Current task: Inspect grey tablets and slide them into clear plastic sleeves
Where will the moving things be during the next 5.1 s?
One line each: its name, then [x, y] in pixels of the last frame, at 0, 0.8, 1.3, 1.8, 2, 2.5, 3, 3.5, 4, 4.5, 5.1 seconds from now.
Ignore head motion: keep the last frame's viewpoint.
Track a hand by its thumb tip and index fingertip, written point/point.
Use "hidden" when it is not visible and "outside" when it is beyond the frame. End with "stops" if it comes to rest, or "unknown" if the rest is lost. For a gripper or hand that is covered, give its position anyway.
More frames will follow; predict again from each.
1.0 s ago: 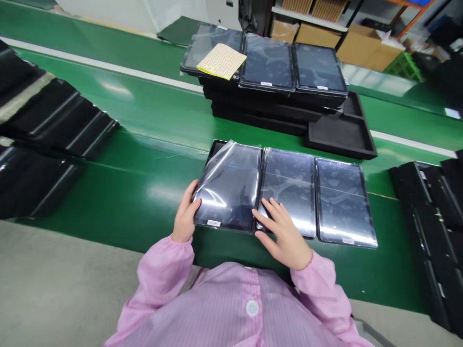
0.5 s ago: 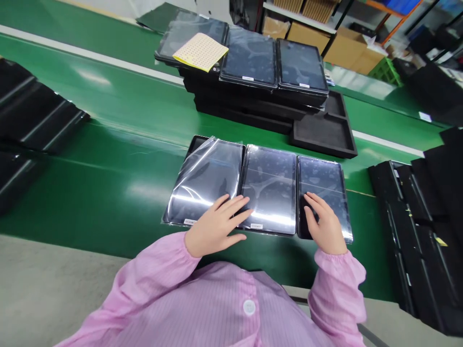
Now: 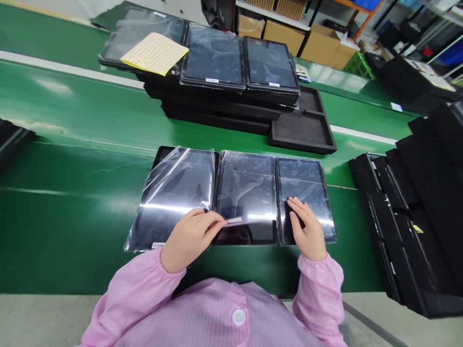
clear plastic film: [247, 190] [245, 197] [161, 231] [149, 268] [149, 259] [161, 231] [173, 238] [246, 193] stops
clear plastic film: [305, 198] [305, 198] [305, 198] [305, 198] [305, 198] [305, 198] [305, 198] [305, 198] [305, 198] [303, 201] [322, 206]
left hand: [221, 219]/[220, 227] [222, 223]/[211, 185] [220, 228]/[207, 186] [217, 230]/[208, 192] [218, 232]/[209, 191] [219, 225]/[209, 187] [219, 223]/[208, 188] [259, 226]/[271, 213] [290, 239]/[291, 220] [286, 227]/[291, 222] [287, 227]/[289, 212]
right hand: [292, 213]/[282, 201] [268, 222]/[268, 227] [212, 290]/[202, 291] [207, 322]/[204, 307] [208, 302]/[205, 296] [212, 282]/[210, 276] [227, 271]/[216, 277] [307, 225]/[313, 213] [337, 236]/[328, 229] [310, 174]/[312, 164] [351, 207]/[349, 216]

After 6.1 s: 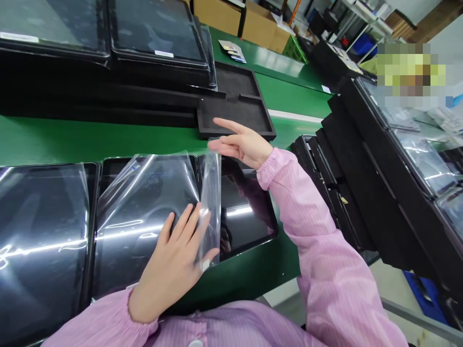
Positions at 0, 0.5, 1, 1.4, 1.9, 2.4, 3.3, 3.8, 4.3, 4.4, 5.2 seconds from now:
grey tablet: [40, 246] [40, 246] [40, 246] [40, 246] [40, 246] [40, 246] [40, 246] [55, 246] outside outside [177, 235]
grey tablet: [148, 227] [148, 227] [148, 227] [148, 227] [148, 227] [148, 227] [148, 227] [148, 227] [148, 227] [148, 227] [155, 234]
grey tablet: [241, 204] [241, 204] [241, 204] [241, 204] [241, 204] [237, 204] [242, 213] [205, 231] [166, 226] [166, 225] [146, 276]
clear plastic film: [210, 204] [233, 206] [234, 196] [236, 206] [233, 201] [235, 207] [236, 225] [194, 243] [151, 237] [153, 235] hidden
left hand: [215, 247]/[212, 211] [210, 247]/[219, 215] [204, 248]/[219, 217] [210, 250]/[218, 217] [200, 245]/[221, 217] [208, 244]/[217, 215] [224, 265]/[221, 231] outside unknown
right hand: [221, 142]/[208, 121] [249, 202]/[244, 174] [224, 243]/[212, 221] [271, 195]/[250, 196] [264, 199]/[239, 189] [252, 195]/[258, 178] [274, 227]/[268, 230] [242, 249]/[235, 248] [194, 250]/[211, 225] [191, 251]/[212, 222] [166, 271]/[190, 227]

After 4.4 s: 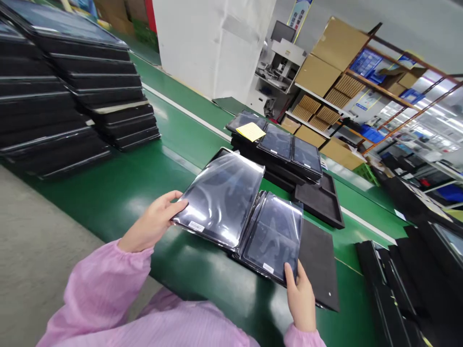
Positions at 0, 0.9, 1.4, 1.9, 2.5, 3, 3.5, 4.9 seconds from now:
grey tablet: [223, 200] [268, 249] [269, 233] [274, 231] [294, 220] [300, 201] [285, 217] [288, 210]
grey tablet: [247, 234] [259, 239] [266, 242] [269, 241] [311, 202] [323, 201] [306, 221] [313, 211]
grey tablet: [274, 237] [267, 256] [269, 239] [273, 238] [310, 209] [320, 203] [305, 217] [311, 207]
left hand: [198, 202]/[188, 204] [247, 265]/[238, 260] [257, 223]/[248, 222] [275, 216]/[261, 210] [277, 211]/[268, 205] [316, 153]/[311, 172] [326, 176]/[322, 189] [332, 157]/[323, 183]
right hand: [286, 261]/[288, 257] [289, 257]/[281, 248] [288, 240]/[286, 242] [289, 235]/[289, 238] [305, 226]/[308, 230] [287, 221]/[315, 208] [268, 219]/[311, 214] [265, 232]/[329, 206]

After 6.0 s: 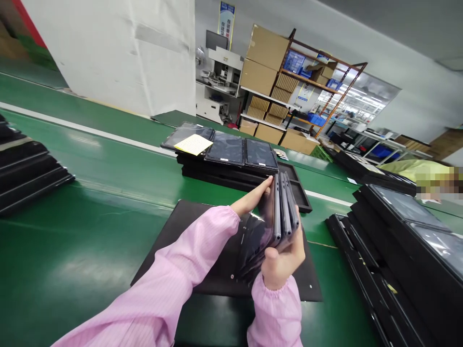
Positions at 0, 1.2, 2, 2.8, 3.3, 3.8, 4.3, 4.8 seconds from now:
grey tablet: [266, 222] [254, 231] [243, 226] [246, 225] [250, 218] [249, 221] [251, 214] [245, 225]
grey tablet: [291, 204] [297, 229] [289, 230] [270, 226] [268, 211] [269, 212] [271, 208] [263, 222]
grey tablet: [284, 208] [286, 232] [262, 228] [258, 218] [260, 212] [260, 212] [264, 208] [256, 222]
left hand: [274, 173]/[282, 194] [273, 174]/[269, 185] [266, 175]/[261, 183] [269, 173]/[273, 171] [268, 158]/[266, 171] [265, 160]/[280, 183] [265, 156]/[269, 189] [260, 159]/[257, 187]
right hand: [265, 255]/[295, 208] [265, 265]/[289, 251] [254, 298]/[284, 249] [224, 272]/[261, 252] [220, 267]/[271, 220] [223, 242]/[264, 213] [218, 245]/[267, 212] [216, 273]/[267, 220]

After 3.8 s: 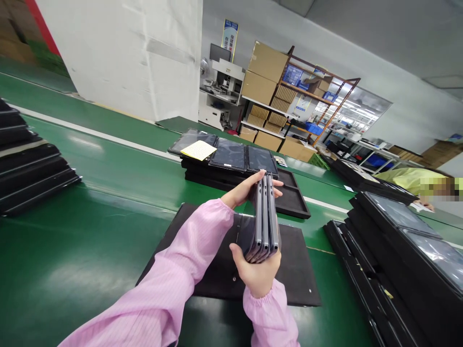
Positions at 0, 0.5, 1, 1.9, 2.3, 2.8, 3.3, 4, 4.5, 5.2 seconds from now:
grey tablet: [273, 214] [275, 210] [268, 222] [271, 211] [272, 211] [272, 212] stops
left hand: [270, 166]/[283, 188] [269, 162]/[272, 193] [266, 165]/[261, 190] [266, 157]/[266, 184] [265, 159]/[265, 185] [265, 159]/[265, 186] [266, 159]/[265, 185] stops
right hand: [230, 241]/[268, 214] [226, 244]/[271, 214] [225, 269]/[272, 221] [257, 261]/[270, 214] [260, 254]/[270, 217] [262, 255]/[271, 217] [262, 257]/[272, 216] [261, 261]/[273, 214] [256, 253]/[274, 213] [258, 259]/[275, 214]

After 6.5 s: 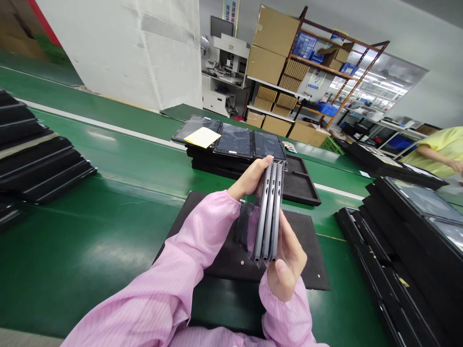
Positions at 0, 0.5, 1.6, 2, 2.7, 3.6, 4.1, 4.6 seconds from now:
grey tablet: [258, 216] [258, 221] [267, 226] [275, 229] [273, 237] [256, 237] [260, 237] [257, 234]
grey tablet: [277, 212] [280, 217] [289, 223] [297, 222] [295, 234] [276, 236] [279, 234] [277, 232]
grey tablet: [270, 212] [273, 217] [282, 224] [291, 225] [288, 235] [269, 237] [272, 235] [270, 233]
left hand: [275, 144]/[271, 178] [281, 153]/[272, 182] [290, 161]/[275, 187] [296, 163]/[275, 189] [295, 168]/[273, 193] [281, 174]/[274, 196] [280, 177]/[276, 197] [281, 175]/[273, 195]
right hand: [277, 259]/[283, 213] [267, 274]/[286, 216] [289, 257]/[294, 220] [295, 252]/[299, 223] [296, 250]/[293, 236] [265, 254]/[278, 220] [268, 251]/[278, 222] [265, 249]/[274, 223]

